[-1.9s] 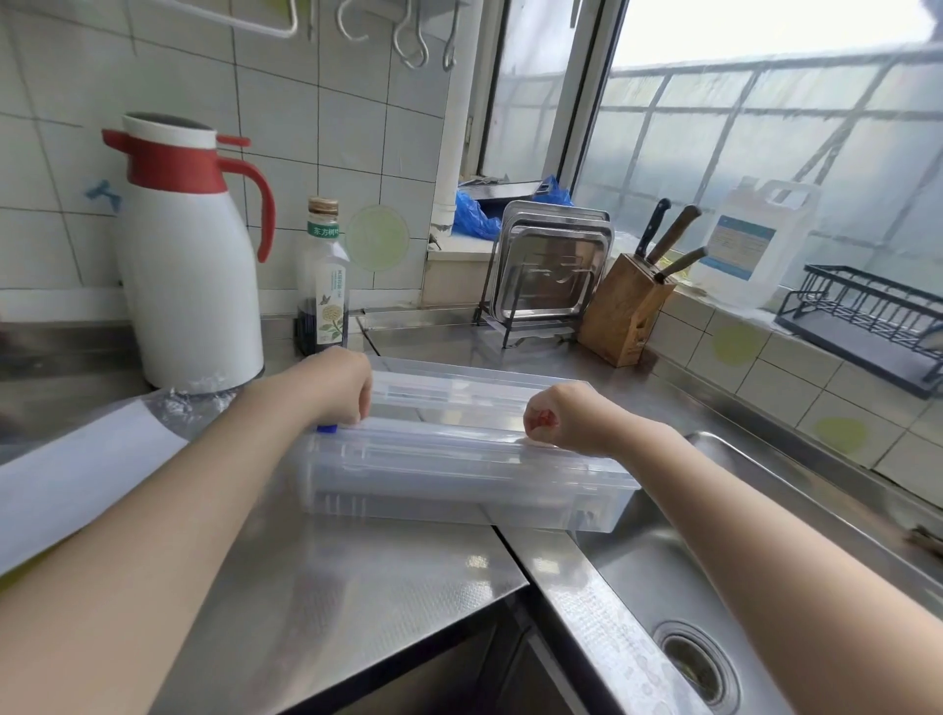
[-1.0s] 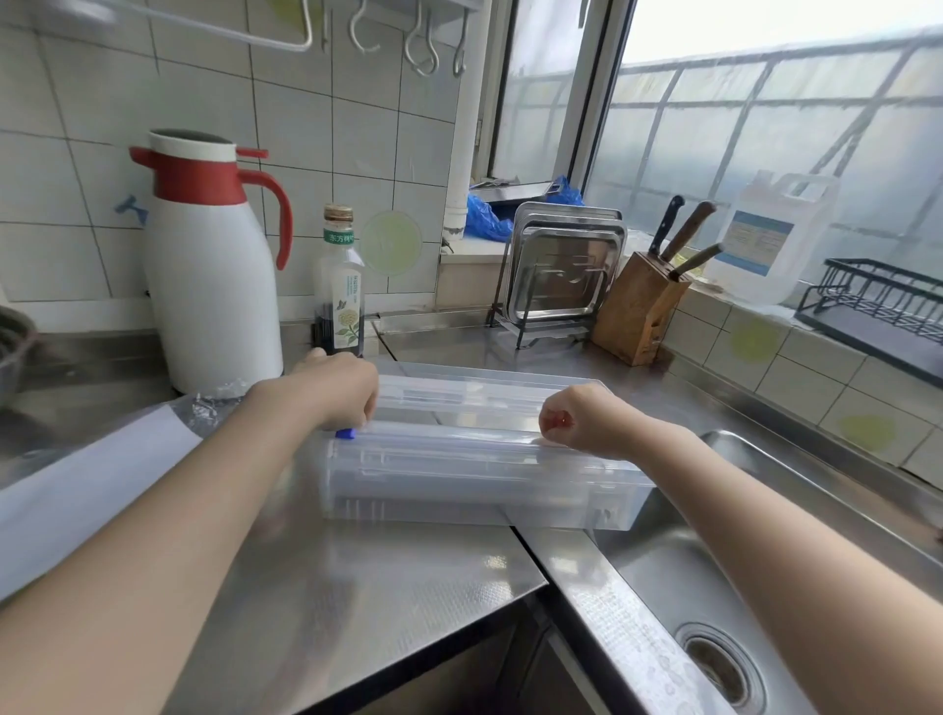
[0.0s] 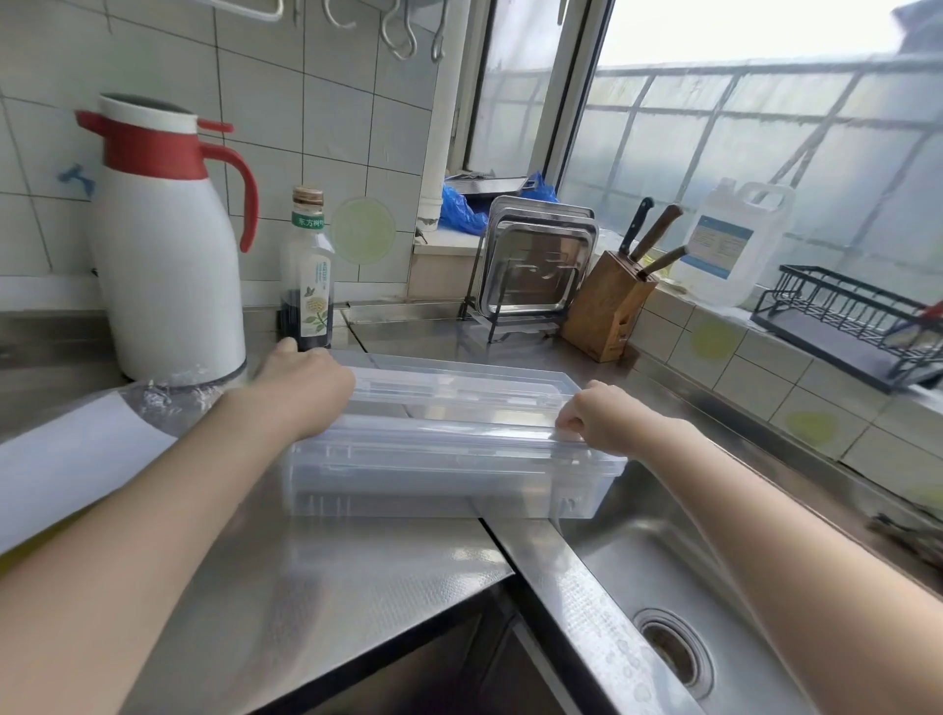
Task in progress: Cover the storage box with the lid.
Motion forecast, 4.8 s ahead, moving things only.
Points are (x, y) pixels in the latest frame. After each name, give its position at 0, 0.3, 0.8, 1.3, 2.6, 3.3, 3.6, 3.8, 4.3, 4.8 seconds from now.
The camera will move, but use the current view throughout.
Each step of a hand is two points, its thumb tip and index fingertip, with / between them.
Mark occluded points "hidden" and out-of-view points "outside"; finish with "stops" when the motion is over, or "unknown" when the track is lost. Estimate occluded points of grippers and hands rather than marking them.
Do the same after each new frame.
left hand: (304, 387)/(330, 401) (312, 384)/(331, 398) (314, 388)/(326, 407) (319, 399)/(331, 412) (326, 402)/(325, 409) (333, 389)/(336, 395) (329, 387)/(347, 392) (335, 405)/(347, 397) (338, 385)/(342, 388) (337, 379)/(341, 382)
right hand: (590, 421)/(570, 429) (584, 422)/(575, 426) (572, 412)/(565, 428) (560, 421)/(554, 428) (565, 422)/(564, 432) (564, 424)/(567, 423) (558, 425)/(552, 421) (552, 430)/(552, 428) (560, 415)/(558, 418) (566, 409)/(563, 417)

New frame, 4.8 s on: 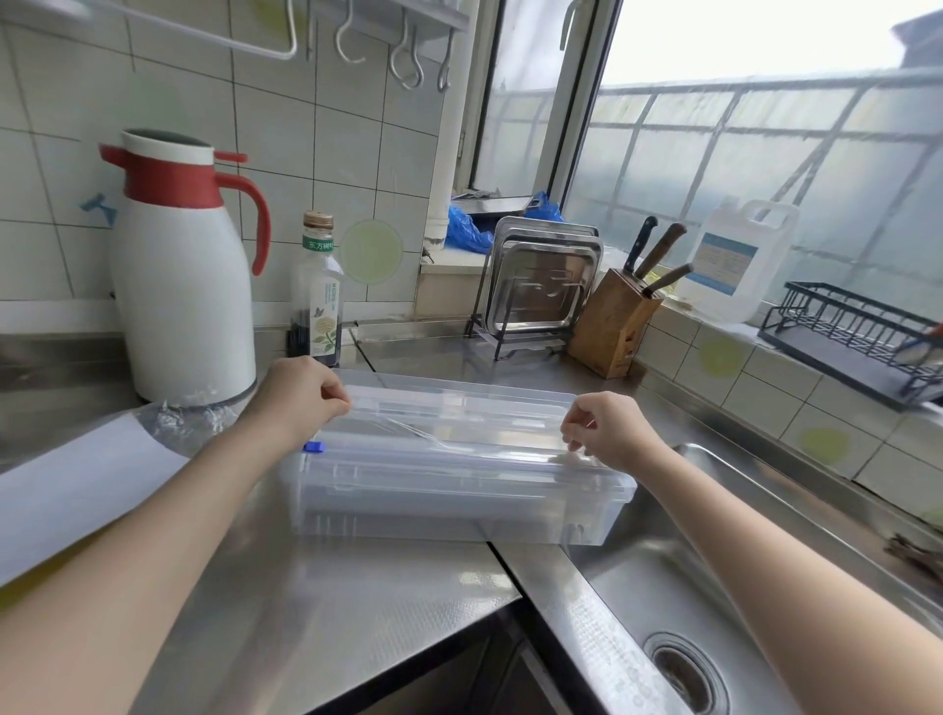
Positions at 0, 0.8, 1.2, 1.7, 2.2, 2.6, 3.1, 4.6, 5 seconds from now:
clear cling film: (457, 438) (459, 425) (461, 416) (463, 407) (469, 415) (471, 442) (462, 475) stops
left hand: (345, 400)/(349, 403) (343, 379)/(347, 384) (335, 373)/(343, 376) (336, 354)/(342, 358) (329, 373)/(339, 370) (322, 414)/(330, 413) (311, 493)/(323, 497) (349, 385)/(313, 385) (331, 391)/(335, 394)
right hand: (572, 428)/(569, 437) (576, 409)/(578, 415) (583, 400)/(584, 406) (596, 386)/(596, 391) (609, 403)/(605, 405) (626, 446)/(618, 449) (614, 496)/(617, 512) (581, 418)/(602, 426) (582, 393)/(599, 401)

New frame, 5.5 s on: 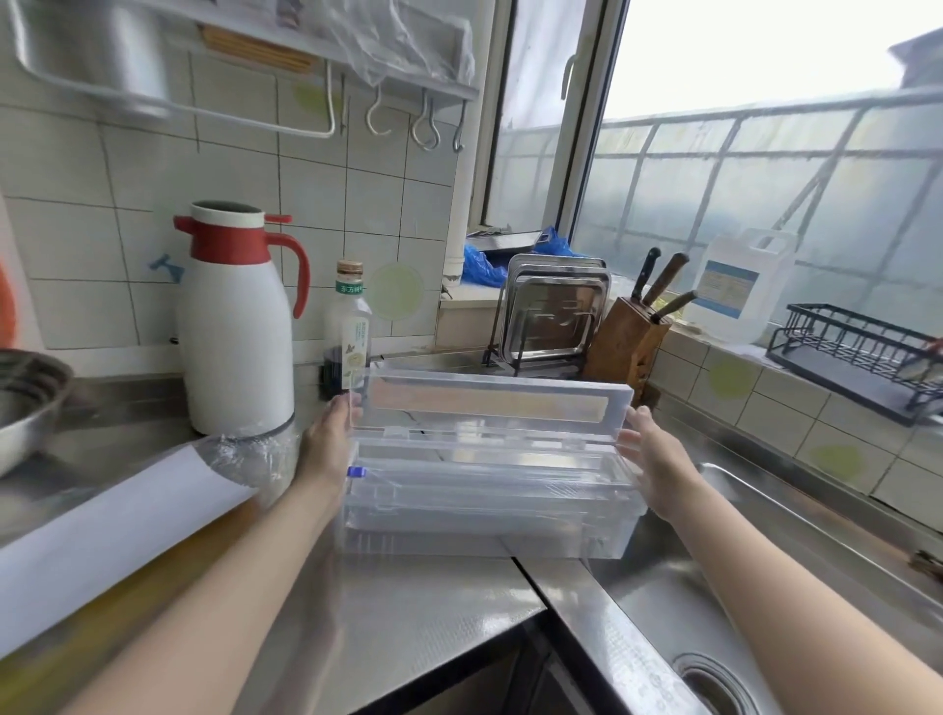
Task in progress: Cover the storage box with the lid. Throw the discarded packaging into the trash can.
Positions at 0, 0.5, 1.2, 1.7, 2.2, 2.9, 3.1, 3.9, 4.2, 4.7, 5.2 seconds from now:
clear plastic storage box with hinged lid: (491, 489) (489, 495) (474, 448) (462, 408) (459, 397) stops
plastic packaging with yellow and white paper insert: (115, 545) (115, 545) (115, 545) (115, 545) (115, 545) (115, 545) (115, 545) (79, 561) (150, 546) (373, 534) (478, 477)
left hand: (342, 398)/(365, 395) (361, 454)/(362, 463) (398, 415)/(348, 413) (400, 375)/(366, 362) (397, 364)/(365, 354) (396, 386)/(378, 369) (405, 408)/(389, 392) (172, 565)/(186, 552) (232, 538)/(246, 533) (436, 519)/(454, 521) (469, 595)/(451, 542)
right hand: (636, 405)/(608, 418) (617, 472)/(627, 460) (582, 423)/(593, 429) (555, 381)/(564, 389) (547, 371)/(556, 382) (498, 393)/(524, 389) (442, 401)/(474, 389) (401, 485)/(432, 475) (390, 506)/(414, 500) (431, 483)/(431, 509) (548, 500)/(520, 433)

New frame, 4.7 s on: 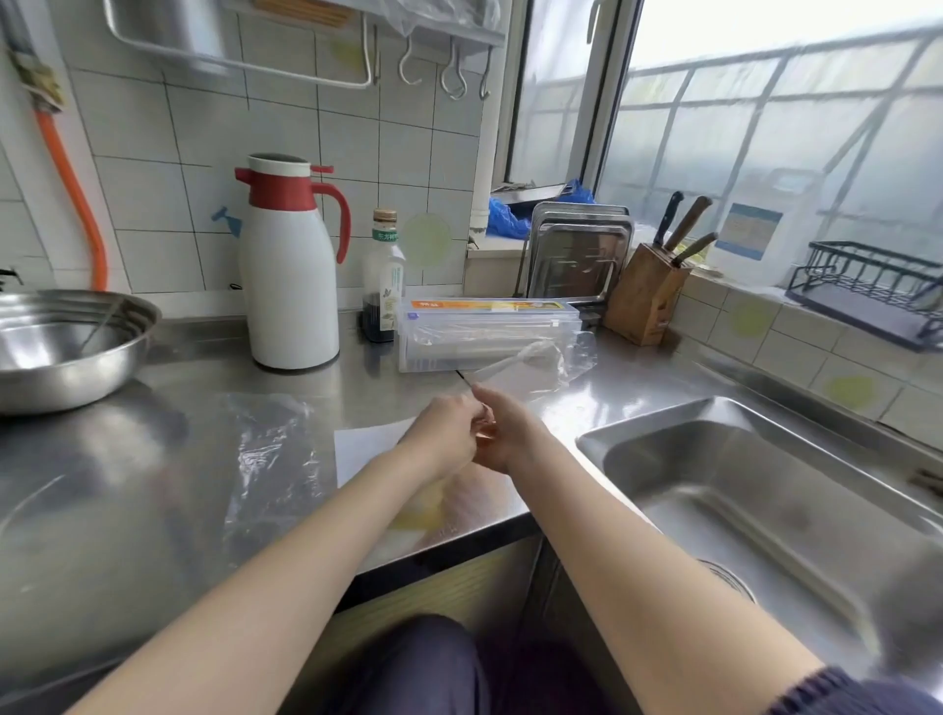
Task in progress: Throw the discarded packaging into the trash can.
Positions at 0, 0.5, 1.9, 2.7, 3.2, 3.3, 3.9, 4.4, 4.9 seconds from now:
plastic packaging with yellow and white paper insert: (413, 457) (507, 410) (533, 421) (504, 429) (527, 530) (533, 537) (537, 647) outside outside
left hand: (472, 418)/(486, 423) (500, 480)/(483, 445) (492, 457)/(468, 412) (488, 420)/(490, 394) (523, 488)/(509, 454) (540, 499)/(526, 462) (590, 555)/(571, 540) (527, 636)/(517, 628) (500, 694)/(489, 674)
right hand: (467, 392)/(467, 411) (567, 406)/(543, 351) (556, 415)/(533, 403) (538, 423)/(521, 400) (561, 542)/(578, 528) (572, 563)/(602, 551) (593, 615)/(624, 616) (575, 667)/(589, 674) (553, 701)/(544, 697)

